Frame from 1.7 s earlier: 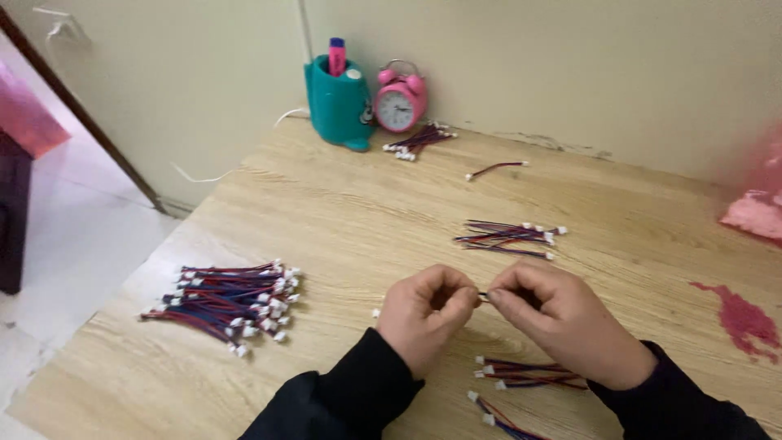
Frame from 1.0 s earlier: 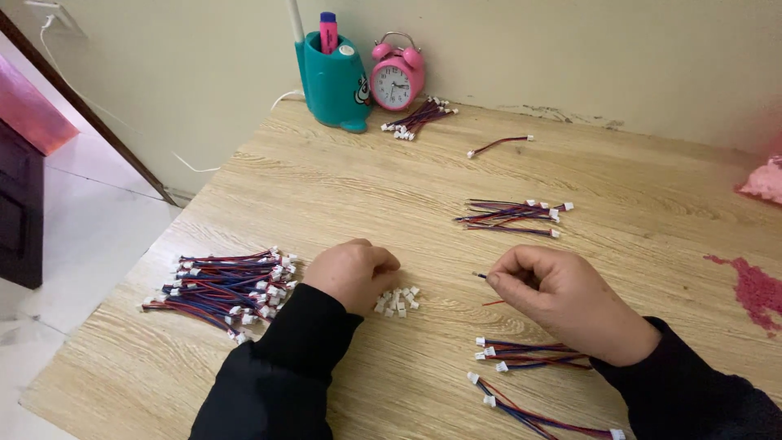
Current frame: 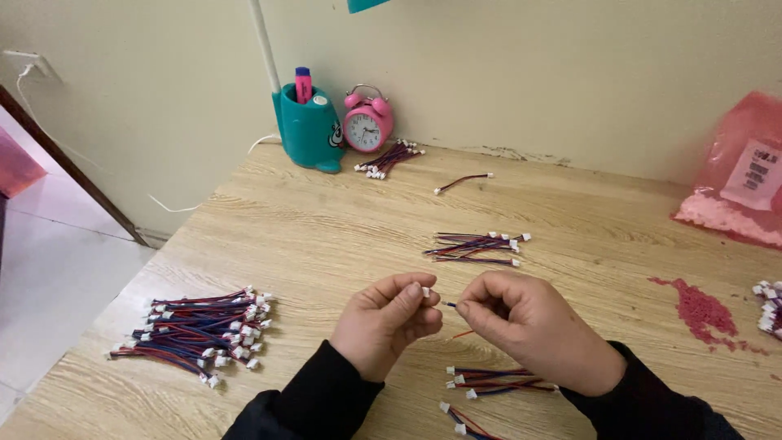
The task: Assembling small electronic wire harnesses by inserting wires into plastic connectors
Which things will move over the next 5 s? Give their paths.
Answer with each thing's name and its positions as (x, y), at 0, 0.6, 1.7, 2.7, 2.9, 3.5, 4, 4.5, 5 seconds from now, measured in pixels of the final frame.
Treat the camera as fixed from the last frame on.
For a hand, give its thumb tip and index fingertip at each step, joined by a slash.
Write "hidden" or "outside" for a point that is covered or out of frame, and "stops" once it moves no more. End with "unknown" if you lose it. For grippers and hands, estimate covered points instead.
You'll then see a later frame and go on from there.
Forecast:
small white plastic connector: (425, 292) (435, 302) (441, 304) (443, 304) (443, 304) (436, 300) stops
left hand: (418, 291)/(430, 282) (426, 295)/(433, 294) (432, 302)/(437, 298) (436, 305)/(441, 300) (435, 305)/(440, 301) (427, 298)/(433, 297) (427, 298)/(425, 286) stops
right hand: (460, 309)/(468, 321) (458, 309)/(467, 323) (457, 312)/(467, 324) (453, 311)/(459, 322) (452, 309)/(456, 323) (454, 303)/(444, 303) (449, 314)/(456, 314) (457, 307)/(469, 313) (454, 305)/(460, 311)

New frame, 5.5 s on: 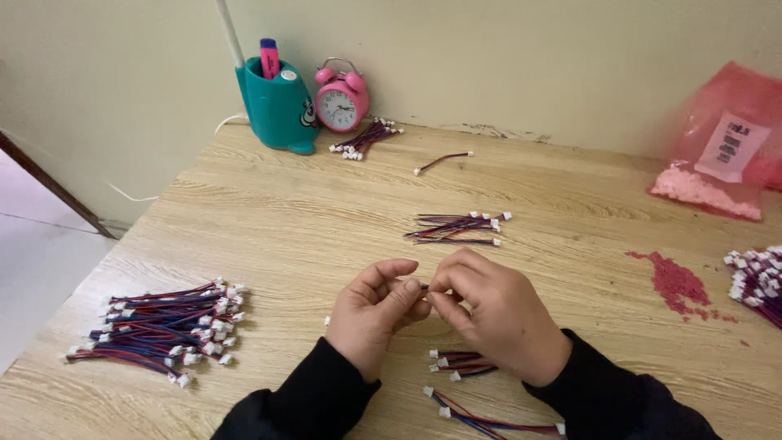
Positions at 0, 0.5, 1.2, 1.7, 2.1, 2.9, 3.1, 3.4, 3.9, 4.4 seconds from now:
red, blue and black wire harness: (430, 290) (510, 345) (481, 347) stops
small white plastic connector: (420, 287) (430, 309) (446, 343) stops
red, blue and black wire harness: (458, 241) (458, 241) (470, 234) (448, 306) (456, 281) (436, 273) (435, 277) (431, 274) (422, 278) (419, 275)
left hand: (414, 287)/(411, 269) (460, 341)/(465, 339) (427, 298)/(431, 272) (448, 311)/(449, 304) (412, 291)/(412, 304) (398, 268)/(413, 267) (411, 279)/(412, 273) (415, 285)/(412, 272) (416, 281)/(417, 279) (413, 277)/(416, 280)
right hand: (433, 293)/(439, 295) (526, 246)/(522, 241) (510, 246)/(507, 241) (455, 317)/(459, 304) (504, 281)/(498, 262) (440, 271)/(451, 290) (438, 276)/(448, 294) (435, 275)/(445, 292) (427, 281)/(435, 300) (425, 279)/(427, 297)

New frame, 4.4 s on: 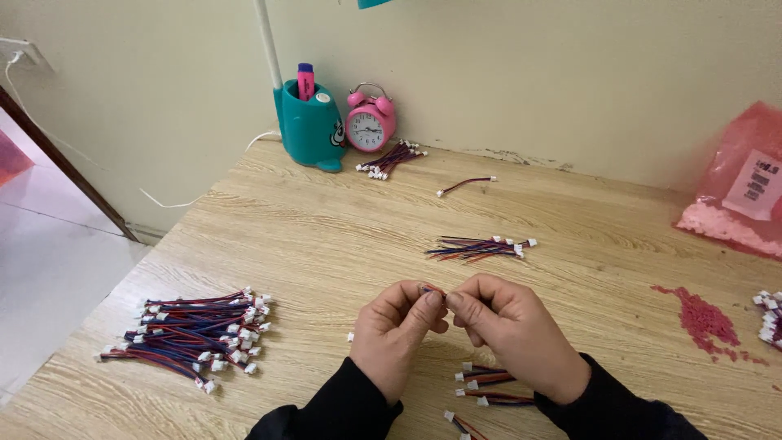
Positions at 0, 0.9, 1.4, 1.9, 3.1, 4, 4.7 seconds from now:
left hand: (438, 297)/(440, 300) (418, 285)/(423, 287) (423, 290)/(428, 288) (430, 296)/(434, 298) (434, 300)/(438, 302) (430, 296)/(431, 303) (424, 293)/(428, 310)

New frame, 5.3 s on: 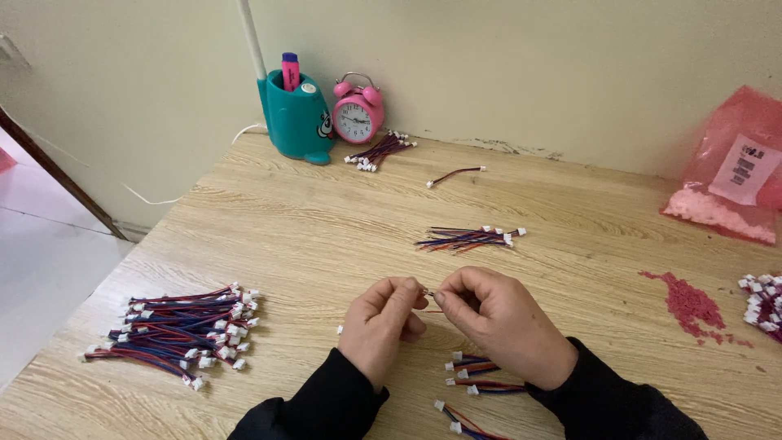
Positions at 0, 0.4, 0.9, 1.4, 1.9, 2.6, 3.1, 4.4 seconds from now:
left hand: (411, 281)/(422, 296) (366, 257)/(370, 259) (395, 323)/(374, 313) (402, 303)/(396, 301) (413, 298)/(415, 283) (419, 309)/(419, 293) (420, 310)/(420, 294) (427, 307)/(427, 295)

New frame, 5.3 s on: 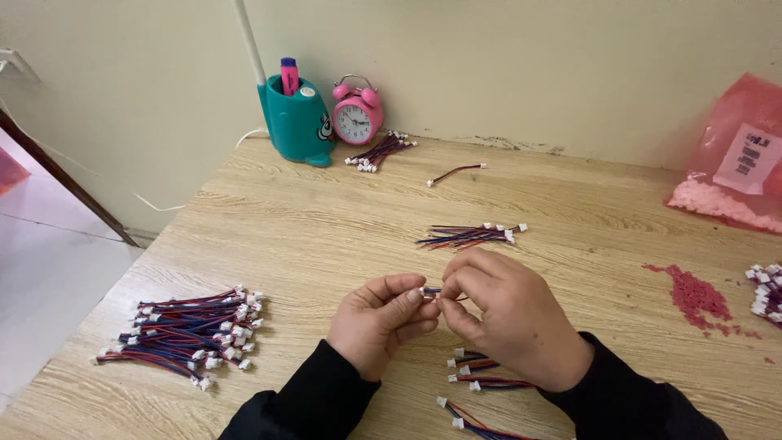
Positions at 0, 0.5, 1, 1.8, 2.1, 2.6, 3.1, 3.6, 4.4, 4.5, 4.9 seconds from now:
red, blue and black wire harness: (439, 292) (441, 293) (446, 297) (486, 352) stops
small white plastic connector: (423, 291) (425, 292) (431, 296) (462, 350) stops
red, blue and black wire harness: hidden hidden hidden (475, 238) (487, 215) (441, 297) (453, 289) (428, 293) (430, 281) stops
left hand: (418, 297)/(420, 282) (420, 300)/(421, 285) (427, 302)/(427, 291) (454, 333)/(462, 327) (434, 303)/(438, 287) (449, 308)/(439, 275) (420, 295)/(420, 303) (421, 297)/(423, 304) (407, 281)/(412, 283) stops
right hand: (447, 298)/(452, 301) (447, 299)/(454, 304) (444, 300)/(451, 301) (506, 243)/(516, 246) (529, 230)/(531, 226) (464, 306)/(464, 291) (492, 296)/(493, 281) (429, 295)/(436, 290) (439, 282)/(451, 298) (439, 281)/(447, 296) (435, 284)/(433, 287)

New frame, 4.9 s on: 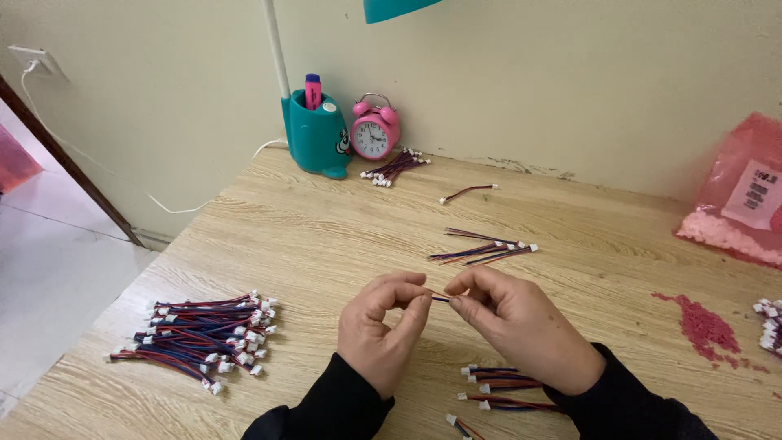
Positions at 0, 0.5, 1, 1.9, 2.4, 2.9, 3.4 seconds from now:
red, blue and black wire harness: (445, 298) (440, 303) (446, 302) (448, 311) stops
small white plastic connector: hidden hidden hidden hidden hidden (408, 296) (424, 303)
left hand: (424, 296)/(427, 299) (431, 300)/(432, 305) (419, 291)/(428, 293) (400, 341)/(390, 324) (392, 322)/(388, 316) (398, 284)/(413, 285) (414, 294)/(426, 294)
right hand: (450, 300)/(447, 302) (444, 303)/(446, 312) (450, 302)/(454, 315) (454, 317)/(451, 323) (454, 318)/(452, 325) (445, 317)/(453, 332) (450, 313)/(456, 327)

